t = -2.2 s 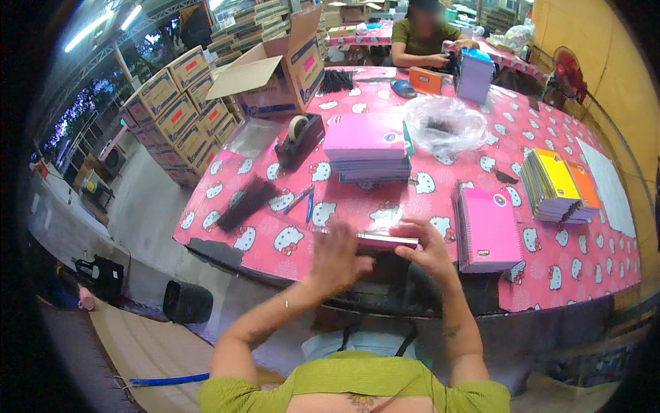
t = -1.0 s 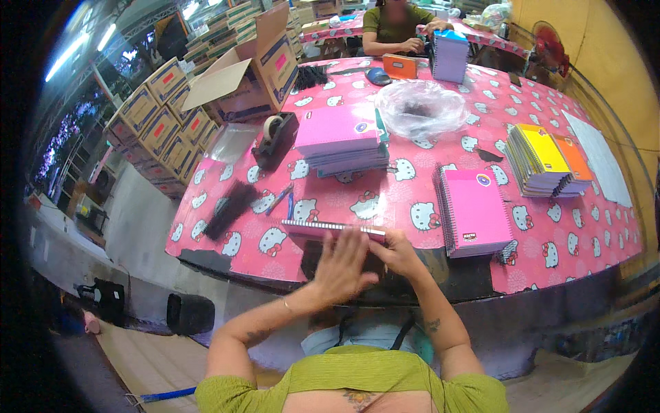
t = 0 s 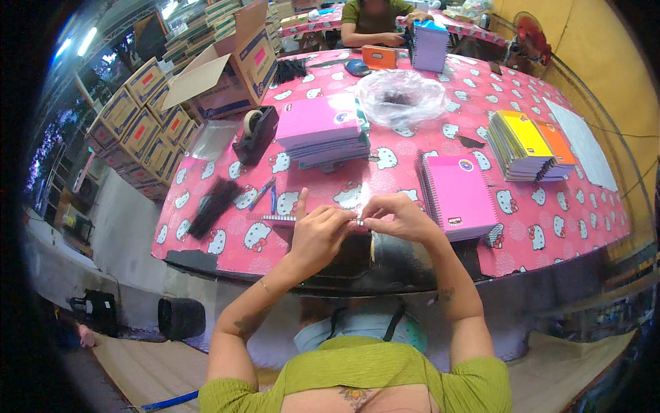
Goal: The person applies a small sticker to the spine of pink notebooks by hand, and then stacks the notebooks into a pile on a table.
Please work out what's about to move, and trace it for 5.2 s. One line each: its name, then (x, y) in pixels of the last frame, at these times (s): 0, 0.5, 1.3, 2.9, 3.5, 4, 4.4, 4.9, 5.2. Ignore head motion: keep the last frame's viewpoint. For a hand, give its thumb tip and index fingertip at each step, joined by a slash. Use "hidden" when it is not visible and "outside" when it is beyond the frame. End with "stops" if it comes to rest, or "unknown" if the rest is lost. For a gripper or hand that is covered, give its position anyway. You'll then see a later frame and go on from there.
pink notebook: (315, 226) (338, 191) (459, 193) stops
pink notebook: (317, 119) (317, 119) (317, 119) (361, 209) (341, 224) (370, 219) (365, 218) stops
black spiral coil: (312, 219) (321, 178) (427, 194) stops
black spiral coil: hidden hidden hidden hidden hidden hidden hidden (226, 202) (274, 234)
left hand: (354, 226)/(352, 216) (326, 189)/(335, 173) (428, 209)/(440, 196) (331, 204)/(339, 184) (278, 225)/(280, 207) (233, 202)/(228, 201) (243, 213)/(236, 210) (238, 201)/(231, 194) (290, 234)/(289, 226)
right hand: (367, 221)/(366, 218) (445, 208)/(458, 185) (495, 223)/(505, 203) (366, 229)/(372, 215) (359, 230)/(369, 207) (387, 221)/(399, 197) (314, 222)/(311, 208) (311, 218)/(311, 213) (308, 225)/(313, 219)

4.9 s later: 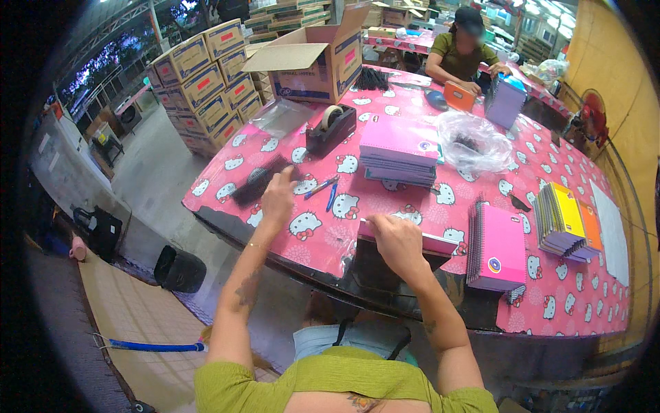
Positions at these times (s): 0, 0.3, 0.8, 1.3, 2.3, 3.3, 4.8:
pink notebook: (408, 239) (406, 240) (407, 241) (408, 239) (404, 238) (406, 236) (389, 239)
black spiral coil: (280, 183) (329, 230) (332, 227) (336, 222) (351, 221) (368, 221) (390, 230)
left hand: (292, 185)/(288, 176) (345, 235)/(345, 227) (353, 231)/(353, 216) (365, 235)/(361, 221) (380, 261)/(366, 222) (399, 265)/(393, 224) (420, 279)/(418, 234)
right hand: (368, 226)/(370, 222) (364, 232)/(370, 228) (364, 234)/(370, 227) (375, 236)/(378, 225) (398, 242)/(394, 228) (414, 250)/(421, 224) (412, 261)/(409, 248)

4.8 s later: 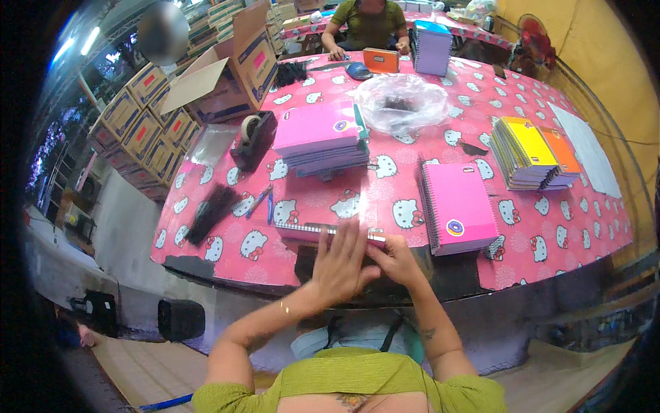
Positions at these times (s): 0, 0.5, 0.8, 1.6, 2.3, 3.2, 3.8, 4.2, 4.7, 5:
pink notebook: (331, 235) (330, 237) (328, 237) (467, 125) (466, 202) (460, 204) stops
pink notebook: (316, 125) (316, 125) (316, 125) (316, 125) (316, 125) (362, 201) (344, 238) (351, 234) (355, 235) (367, 230)
black spiral coil: (326, 228) (329, 234) (328, 232) (437, 121) (431, 204) (430, 207) stops
left hand: (378, 267)/(359, 222) (371, 242)/(367, 224) (370, 239)/(366, 233) (432, 153)/(436, 135) (469, 169)/(468, 147) (356, 178)/(371, 157) (337, 237)/(340, 214) (284, 235)/(281, 217) (228, 212)/(224, 209) (251, 206)/(250, 199)
right hand: (364, 250)/(358, 238) (369, 248)/(366, 233) (386, 238)/(381, 231) (485, 235)/(506, 206) (456, 242)/(474, 219) (405, 232)/(424, 204) (370, 252)/(383, 224) (369, 246)/(379, 224) (370, 240)/(385, 208) (317, 234)/(319, 225)

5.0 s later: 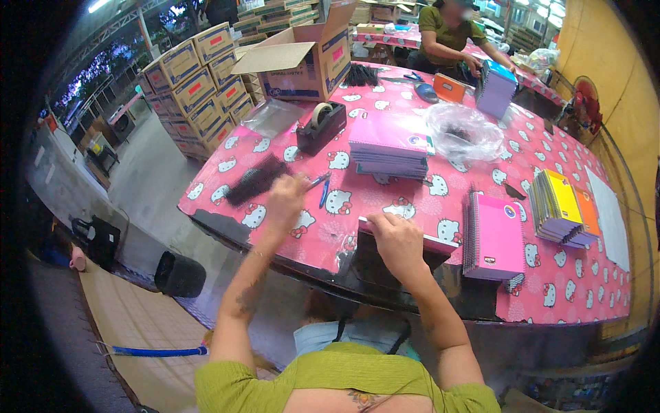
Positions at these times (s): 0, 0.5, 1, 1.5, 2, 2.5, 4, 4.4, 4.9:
pink notebook: (408, 236) (404, 234) (405, 235) (404, 234) (397, 231) (389, 231) (387, 234) (379, 234) (378, 232)
black spiral coil: (288, 193) (322, 223) (324, 216) (334, 215) (340, 215) (348, 217) (372, 223) (378, 224) (384, 225)
left hand: (302, 187)/(302, 181) (342, 224)/(342, 221) (354, 225)/(352, 213) (362, 228)/(359, 214) (377, 254)/(363, 215) (382, 244)/(371, 203) (405, 251)/(396, 205) (406, 280)/(408, 234) (420, 262)/(419, 221)
right hand: (367, 228)/(371, 220) (364, 225)/(368, 222) (367, 227)/(368, 221) (381, 230)/(383, 224) (391, 232)/(388, 221) (397, 235)/(393, 224) (409, 244)/(417, 226) (410, 253)/(408, 241) (410, 253)/(409, 241)

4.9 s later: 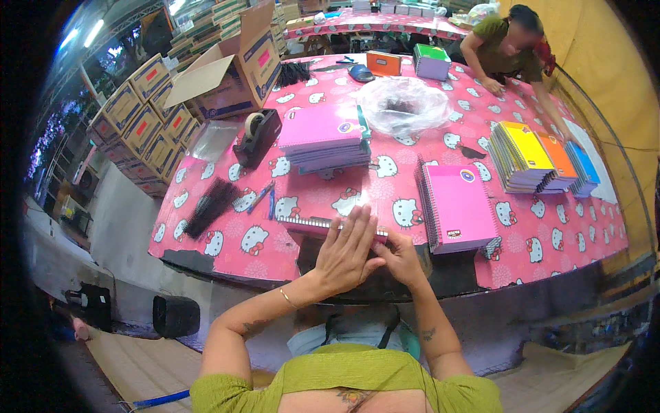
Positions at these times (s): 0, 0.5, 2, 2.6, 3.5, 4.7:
pink notebook: (332, 230) (335, 229) (462, 200) stops
pink notebook: (320, 126) (320, 126) (320, 126) (367, 215) (356, 232) (368, 226)
black spiral coil: (330, 224) (334, 225) (434, 203) stops
left hand: (381, 252)/(371, 211) (372, 231)/(366, 228) (312, 147)/(317, 134) (350, 213)/(358, 195) (296, 227)/(287, 208) (296, 237)/(294, 227)
right hand: (372, 244)/(368, 231) (387, 232)/(386, 228) (526, 242)/(525, 232) (390, 239)/(397, 225) (372, 243)/(385, 219) (316, 230)/(316, 224)

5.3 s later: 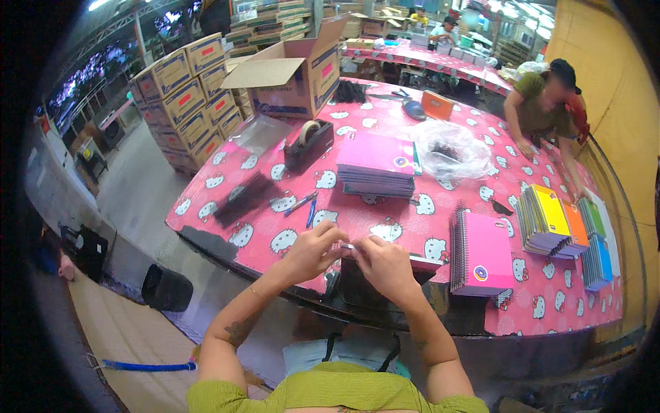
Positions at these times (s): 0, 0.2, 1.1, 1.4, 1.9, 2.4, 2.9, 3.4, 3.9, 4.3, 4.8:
pink notebook: (392, 258) (393, 257) (387, 256) (389, 255) (387, 256) (389, 259) (373, 257) (360, 256) (353, 253) (354, 251) (358, 254)
black spiral coil: (320, 245) (320, 242) (333, 239) (343, 240) (345, 240) (355, 243) (357, 243) (359, 245) (361, 245) (368, 247) (372, 250)
left hand: (346, 250)/(348, 236) (343, 253)/(346, 240) (363, 264)/(342, 225) (369, 280)/(358, 240) (377, 248)/(366, 205) (390, 269)/(378, 224) (394, 271)/(391, 228) (399, 286)/(397, 243) (403, 293)/(395, 248) (405, 294)/(402, 250) (405, 268)/(406, 253)
right hand: (355, 251)/(359, 248) (355, 252)/(359, 248) (372, 256)/(370, 245) (391, 262)/(386, 246) (387, 259)/(386, 243) (411, 271)/(418, 253) (401, 266)/(405, 259) (398, 270)/(398, 258) (393, 269)/(395, 254) (397, 271)/(397, 256) (409, 271)/(409, 259)

